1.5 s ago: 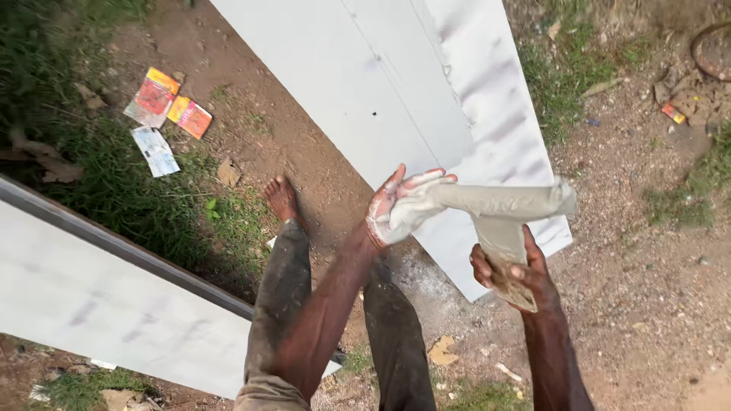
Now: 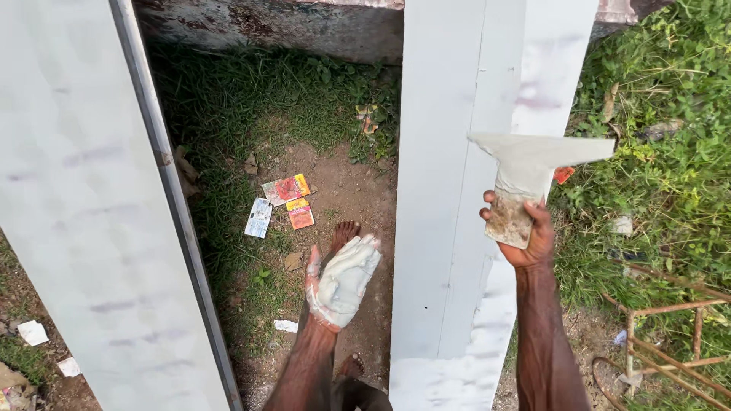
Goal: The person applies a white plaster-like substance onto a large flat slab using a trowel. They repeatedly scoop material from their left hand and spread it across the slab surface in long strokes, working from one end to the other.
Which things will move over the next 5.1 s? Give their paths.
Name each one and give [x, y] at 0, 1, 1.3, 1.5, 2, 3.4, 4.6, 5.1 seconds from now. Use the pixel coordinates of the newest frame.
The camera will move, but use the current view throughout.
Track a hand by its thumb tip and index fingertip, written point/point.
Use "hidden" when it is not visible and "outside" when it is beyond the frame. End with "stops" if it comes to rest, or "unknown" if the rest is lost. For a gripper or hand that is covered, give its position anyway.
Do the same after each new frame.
T-shaped plaster-coated trowel: [524, 179] outside [431, 80] [422, 184] [400, 352] outside [573, 391] [668, 328]
left hand: [311, 246]/[360, 234] [280, 197]/[317, 183] [280, 197]/[319, 186] [283, 221]/[321, 216] [309, 311]/[339, 305] outside/[555, 401] [476, 146]/[483, 250] [451, 100]/[499, 133]
right hand: [527, 204]/[517, 172] outside [437, 95]/[430, 85] [430, 196]/[422, 186] [406, 365]/[402, 350] outside [646, 400]/[533, 370] [717, 396]/[607, 294]

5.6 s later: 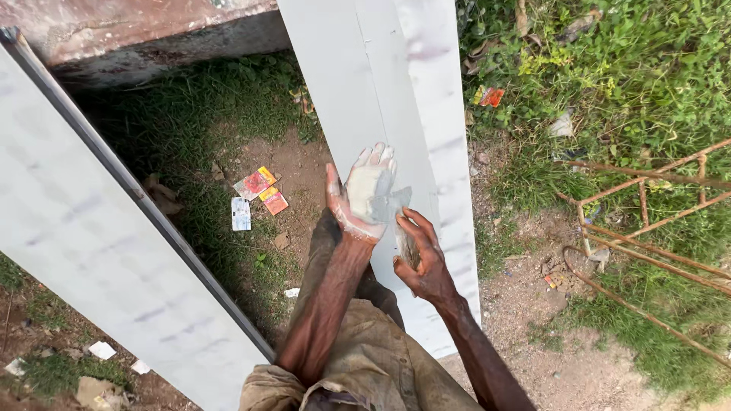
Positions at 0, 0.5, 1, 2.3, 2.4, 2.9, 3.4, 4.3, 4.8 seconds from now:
T-shaped plaster-coated trowel: [397, 217] [390, 168] outside [422, 73] [421, 86] [405, 133] outside [430, 140] [417, 51]
left hand: [325, 165]/[373, 145] [336, 56]/[390, 73] [320, 156]/[342, 160] [333, 142]/[353, 146] [337, 127]/[356, 132] [380, 67]/[417, 86] [343, 139]/[357, 147] [354, 189]/[370, 194] [359, 173]/[376, 179]
right hand: [402, 259]/[403, 215] [405, 184]/[396, 151] [406, 2]/outside [412, 97]/[422, 68] [413, 109]/[424, 80] [422, 129]/[399, 128] [407, 13]/outside [423, 162]/[431, 137] [417, 71]/[425, 39]

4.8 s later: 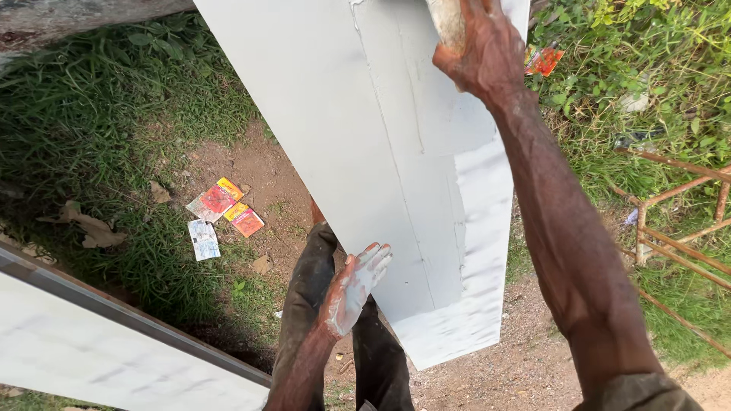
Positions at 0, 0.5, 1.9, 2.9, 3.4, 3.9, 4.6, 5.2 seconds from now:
T-shaped plaster-coated trowel: [448, 21] [466, 206] [457, 352] outside outside outside [444, 187] [436, 273]
left hand: [350, 257]/[378, 246] [371, 300]/[390, 288] [440, 300]/[457, 294] unknown
right hand: [446, 59]/outside [459, 236]/[465, 203] [445, 379]/[464, 352] outside outside outside [457, 223]/[442, 178] [427, 321]/[405, 259]

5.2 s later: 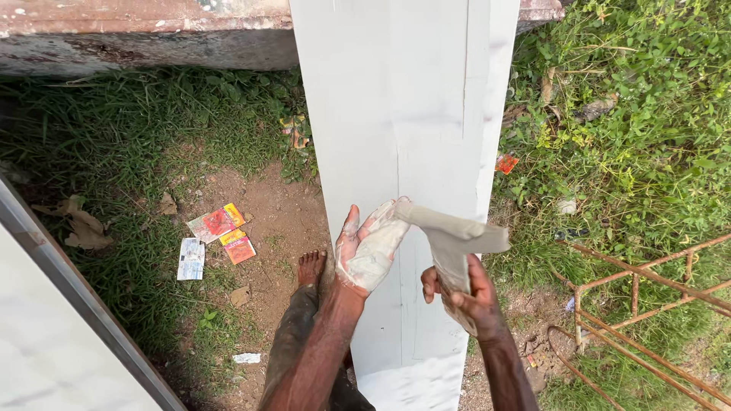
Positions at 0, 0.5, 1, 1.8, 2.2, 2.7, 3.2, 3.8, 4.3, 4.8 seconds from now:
T-shaped plaster-coated trowel: [452, 257] [430, 179] outside [417, 36] [419, 199] [418, 325] [432, 389] outside outside outside
left hand: [351, 203]/[395, 198] [304, 178]/[347, 166] [257, 280]/[290, 274] [262, 282]/[292, 275] [289, 317]/[316, 304] [316, 410]/[339, 395] [359, 389]/[367, 382] [427, 410]/[454, 403] outside outside
right hand: [444, 291]/[428, 248] [427, 208]/[433, 174] [418, 34]/outside [417, 65]/[428, 32] [417, 228]/[424, 198] [416, 350]/[421, 324] outside/[435, 387] outside outside outside

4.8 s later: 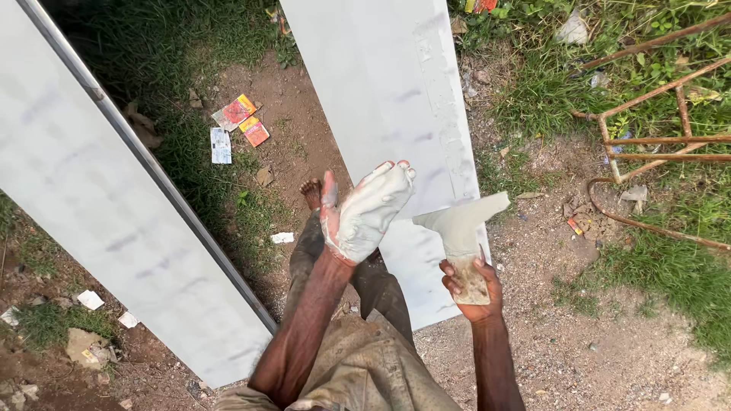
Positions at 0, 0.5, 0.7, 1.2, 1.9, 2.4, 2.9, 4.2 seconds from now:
T-shaped plaster-coated trowel: [463, 242] [439, 279] [417, 320] [380, 361] [304, 310] [442, 234] [418, 144] outside
left hand: [324, 173]/[389, 166] [433, 194]/[469, 175] [455, 295]/[478, 214] [264, 226]/[355, 250] [232, 262]/[300, 217] [189, 237]/[267, 175] [305, 42]/[364, 65] [277, 72]/[304, 84]
right hand: [475, 259]/[457, 237] [469, 280]/[428, 259] [464, 317]/[398, 316] [427, 344]/[364, 358] [333, 359]/[315, 305] [446, 290]/[422, 229] [423, 176]/[422, 135] outside

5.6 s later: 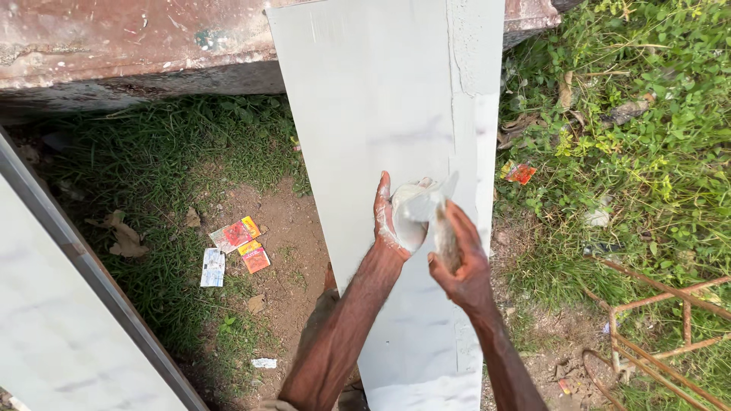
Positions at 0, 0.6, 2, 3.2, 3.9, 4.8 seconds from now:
T-shaped plaster-coated trowel: [440, 219] [433, 278] [483, 195] [470, 188] [479, 188] [484, 359]
left hand: [380, 182]/[425, 175] [399, 171]/[437, 183] [364, 253]/[381, 251] [348, 316]/[368, 317] [370, 324]/[391, 324] [437, 352]/[439, 334]
right hand: [436, 257]/[452, 210] [438, 301]/[435, 258] [468, 217]/[486, 191] [466, 221]/[479, 188] [476, 219]/[491, 185] [481, 377]/[485, 350]

